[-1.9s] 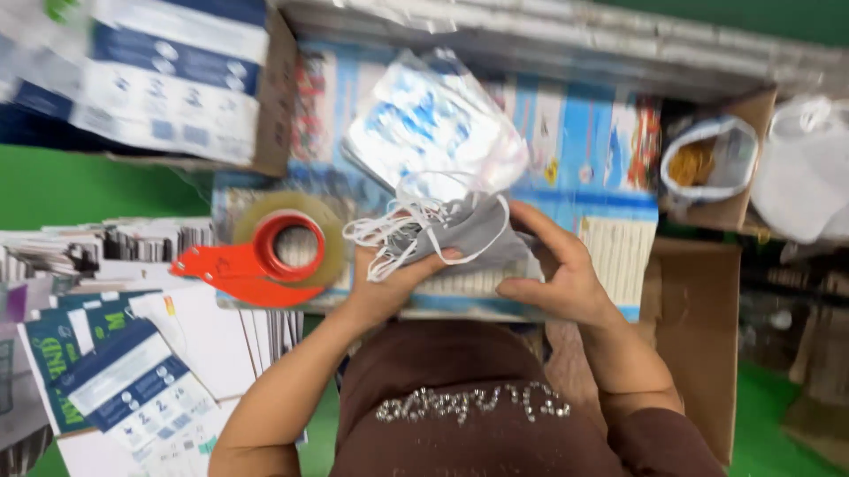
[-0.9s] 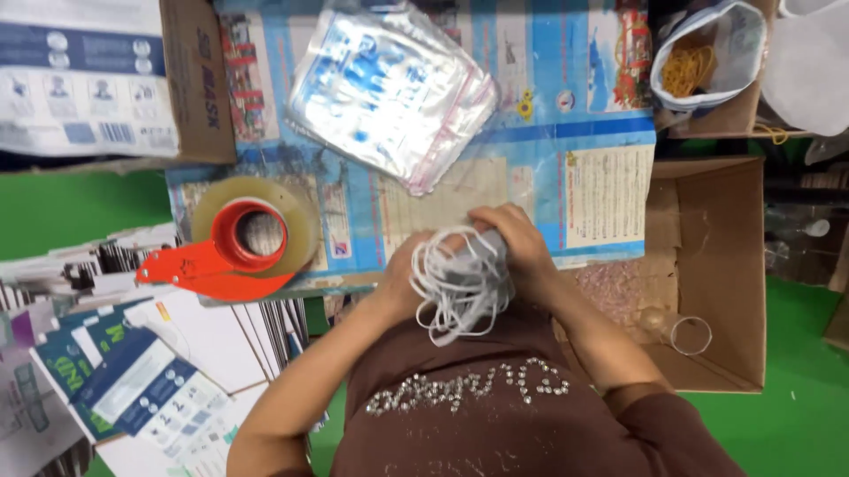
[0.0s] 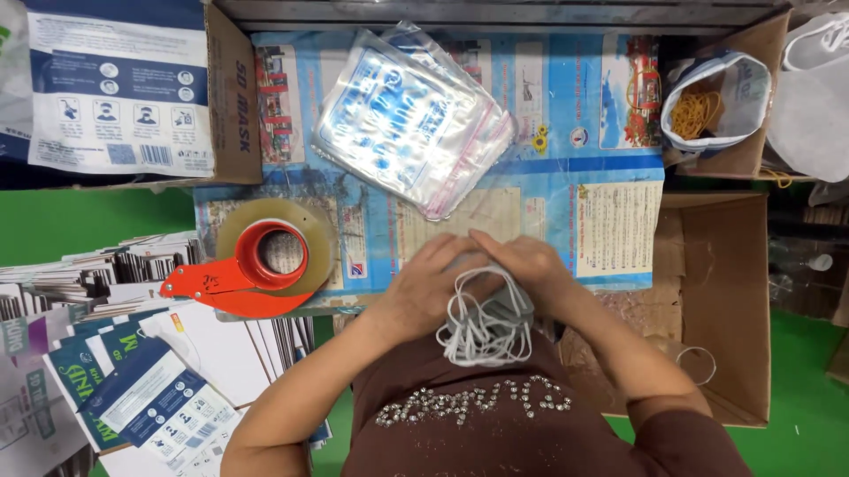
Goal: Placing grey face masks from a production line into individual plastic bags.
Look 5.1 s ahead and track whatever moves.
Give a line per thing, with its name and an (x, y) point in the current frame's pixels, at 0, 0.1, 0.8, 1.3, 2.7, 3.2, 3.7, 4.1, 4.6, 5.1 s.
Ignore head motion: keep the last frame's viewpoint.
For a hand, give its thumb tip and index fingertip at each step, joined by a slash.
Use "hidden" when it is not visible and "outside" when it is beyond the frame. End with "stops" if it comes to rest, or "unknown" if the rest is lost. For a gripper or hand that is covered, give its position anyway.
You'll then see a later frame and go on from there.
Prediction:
stack of grey face masks: (488, 305) (489, 292) (511, 147) (517, 189) (470, 287) (494, 275) (477, 322) (479, 293) (526, 307) (501, 334)
clear plastic bag: (411, 126) (411, 126) (399, 118) (411, 150) (469, 274) (492, 258) (478, 298) (481, 270) (527, 289) (499, 328)
left hand: (482, 295)/(500, 278) (479, 282)/(495, 258) (430, 125)/(425, 123) (460, 232)/(460, 221) (470, 270)/(454, 250) (469, 283)/(442, 280) (472, 303)/(460, 217) (456, 279)/(445, 213) (502, 271)/(526, 252) (421, 294)/(439, 296)
right hand: (486, 291)/(477, 233) (479, 273)/(467, 235) (487, 173)/(491, 156) (487, 215)/(488, 189) (485, 258)/(486, 245) (597, 186)/(586, 182) (469, 229)/(465, 210) (733, 185)/(720, 179) (597, 289)/(597, 253) (563, 282)/(561, 288)

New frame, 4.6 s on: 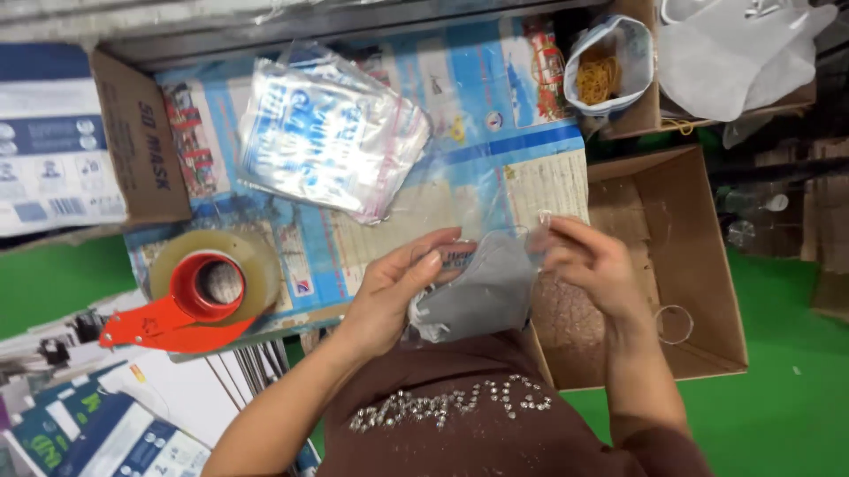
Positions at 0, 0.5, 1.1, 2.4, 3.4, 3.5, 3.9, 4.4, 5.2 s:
stack of grey face masks: (478, 289) (456, 320) outside hidden hidden hidden hidden hidden hidden
clear plastic bag: (475, 272) (453, 315) outside hidden hidden hidden hidden hidden hidden
stack of grey face masks: hidden hidden outside (367, 262) (413, 305) (423, 314) (430, 152) (425, 183) (401, 297)
clear plastic bag: (332, 139) (332, 139) (332, 139) (332, 139) (332, 139) (332, 139) (305, 144) (284, 138) (386, 269)
left hand: (437, 257)/(462, 235) (371, 295)/(389, 293) outside (368, 285)/(327, 219) (407, 308)/(420, 273) (409, 307)/(426, 283) (350, 168)/(336, 146) (329, 171)/(322, 169) (417, 308)/(413, 277)
right hand: (548, 260)/(543, 225) (508, 258)/(506, 264) outside (417, 282)/(412, 247) (418, 282)/(399, 249) (416, 290)/(394, 250) (418, 179)/(418, 160) (438, 203)/(438, 177) (419, 287)/(401, 255)

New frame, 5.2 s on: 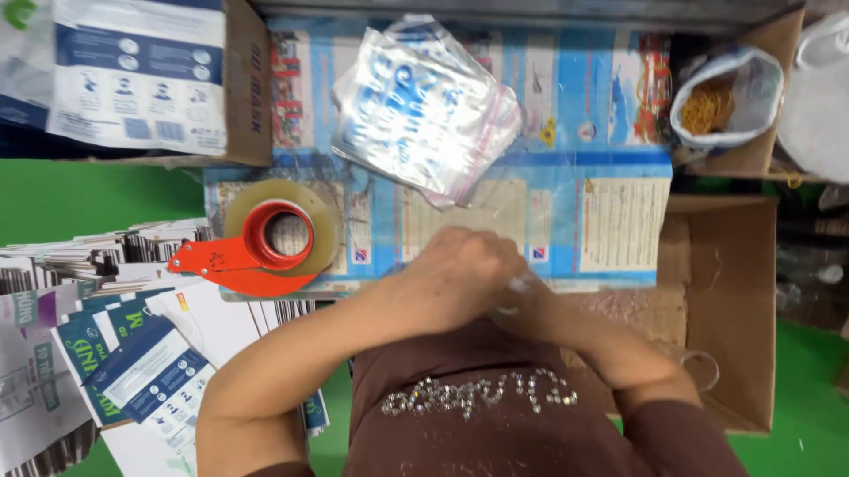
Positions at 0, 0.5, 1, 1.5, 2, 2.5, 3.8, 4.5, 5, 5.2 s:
stack of grey face masks: (511, 294) (502, 280) (490, 260) (500, 309) (517, 289) (538, 321) outside hidden hidden hidden
clear plastic bag: (484, 265) (501, 263) (497, 243) (500, 281) (513, 269) (532, 300) outside hidden hidden hidden
stack of grey face masks: hidden hidden hidden hidden hidden hidden outside (458, 205) (619, 247) (485, 244)
left hand: (513, 310)/(516, 279) (514, 284)/(504, 254) (475, 271)/(477, 250) (487, 279)/(476, 206) (484, 254)/(507, 239) (492, 270)/(520, 247) (308, 161)/(299, 119) (460, 219)/(454, 192) (329, 216)/(439, 216) (447, 277)/(465, 252)
right hand: (489, 292)/(480, 257) (521, 272)/(523, 262) (637, 198)/(688, 184) (489, 219)/(485, 191) (786, 342)/(790, 366) (583, 286)/(571, 260) outside (496, 245)/(491, 183) (527, 311)/(514, 249) (492, 278)/(506, 227)

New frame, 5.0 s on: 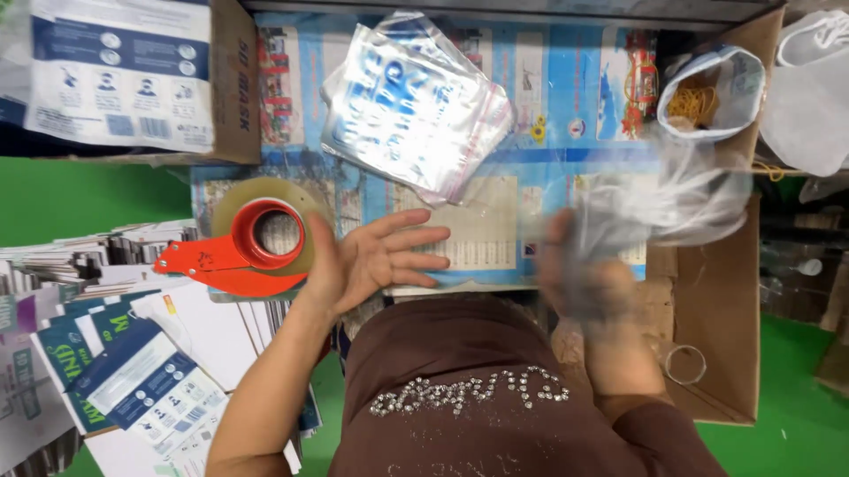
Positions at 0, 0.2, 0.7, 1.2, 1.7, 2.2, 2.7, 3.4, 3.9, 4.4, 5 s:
stack of grey face masks: (610, 238) (477, 239) (469, 286) (497, 246) (484, 305) (496, 305) (507, 280) (521, 165) (528, 219) (492, 281) (506, 250)
clear plastic bag: (415, 113) (415, 113) (415, 113) (415, 113) (415, 113) (415, 113) (415, 113) (433, 81) (446, 227) (465, 261) (454, 248)
left hand: (315, 222)/(429, 214) (440, 275)/(456, 247) (469, 287)/(476, 247) (368, 210)/(440, 216) (469, 284)/(492, 267) (482, 281)/(506, 262) (486, 258)/(497, 227) (456, 131)/(454, 126) (468, 222)/(436, 149) (481, 274)/(492, 262) (415, 260)/(425, 220)
right hand: (521, 305)/(505, 243) (485, 274)/(496, 220) (470, 278)/(473, 233) (515, 279)/(499, 238) (484, 277)/(488, 225) (495, 286)/(475, 224) (495, 273)/(478, 231) (514, 180)/(508, 171) (505, 245)/(511, 215) (484, 291)/(475, 287) (502, 271)/(510, 228)

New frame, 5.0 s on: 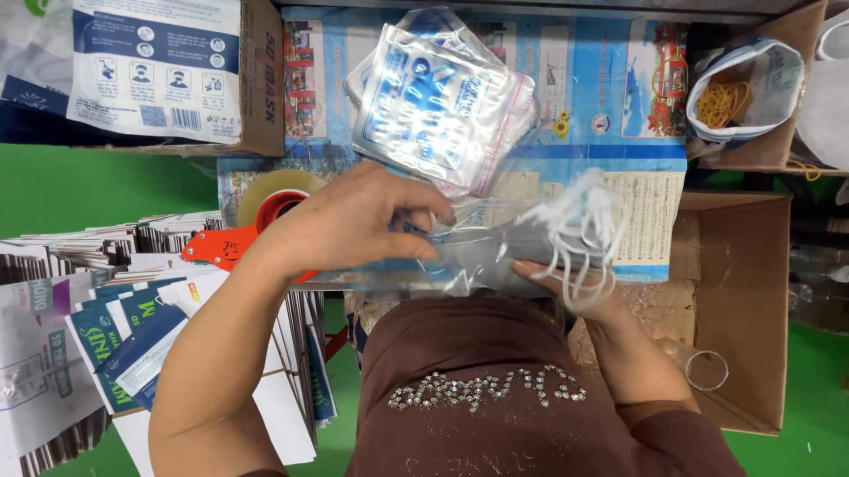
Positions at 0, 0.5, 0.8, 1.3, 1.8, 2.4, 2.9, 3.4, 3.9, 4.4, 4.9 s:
stack of grey face masks: (524, 252) (558, 157) (531, 161) (537, 173) (528, 227) (512, 260) (494, 261) (498, 231) (495, 253) (489, 294) (491, 254)
clear plastic bag: (471, 248) (425, 184) (440, 159) (446, 113) (472, 216) (496, 260) (499, 245) (506, 214) (498, 236) (492, 266) (495, 231)
left hand: (431, 260)/(442, 219) (435, 146)/(440, 101) (470, 152)/(464, 110) (468, 160)/(465, 153) (495, 251)/(490, 146) (476, 274)/(478, 232) (501, 266)/(502, 212) (458, 230)/(447, 224) (484, 253)/(488, 230) (478, 254)/(474, 178) (465, 236)/(465, 175)
right hand: (519, 273)/(529, 229) (540, 178)/(552, 152) (526, 175)/(529, 158) (534, 191)/(544, 162) (521, 256)/(527, 237) (529, 262)/(522, 227) (507, 249)/(511, 239) (612, 203)/(635, 185) (556, 190)/(557, 172) (490, 209)/(494, 187) (693, 138)/(679, 146)

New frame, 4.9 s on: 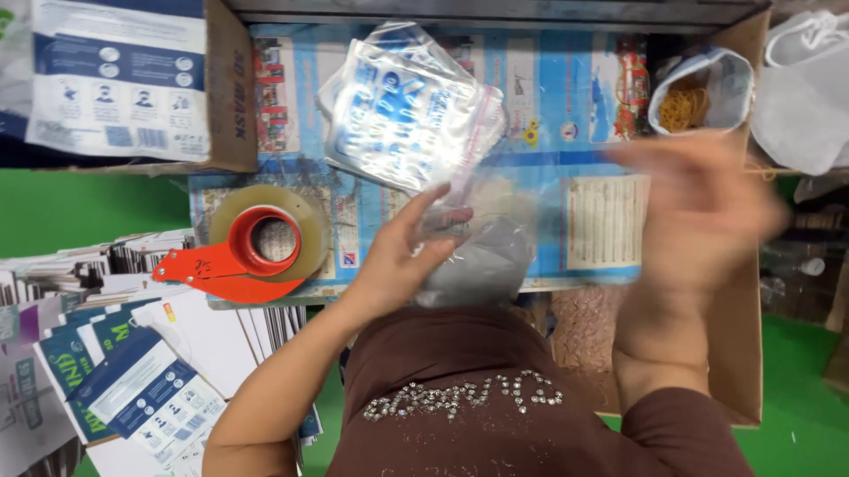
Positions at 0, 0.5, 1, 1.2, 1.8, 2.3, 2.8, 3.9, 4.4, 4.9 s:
stack of grey face masks: (475, 262) (514, 283) (502, 322) (499, 319) outside hidden hidden hidden hidden hidden
clear plastic bag: (478, 241) (517, 258) (499, 319) (495, 313) outside hidden hidden hidden hidden hidden
stack of grey face masks: hidden hidden hidden hidden hidden outside (407, 178) (456, 238) (481, 261) (472, 285)
left hand: (449, 246)/(448, 188) (485, 246)/(509, 229) (434, 282)/(450, 288) (430, 293)/(441, 290) outside (274, 233)/(271, 200) (396, 198)/(380, 156) (452, 278)/(450, 247) (351, 217)/(453, 254) (454, 279)/(465, 251)
right hand: (654, 148)/(642, 156) (636, 292)/(642, 269) (571, 278)/(565, 279) (567, 285)/(564, 281) (429, 13)/outside outside (436, 192)/(424, 153) (462, 263)/(479, 211) (509, 283)/(482, 245) (474, 272)/(485, 224)

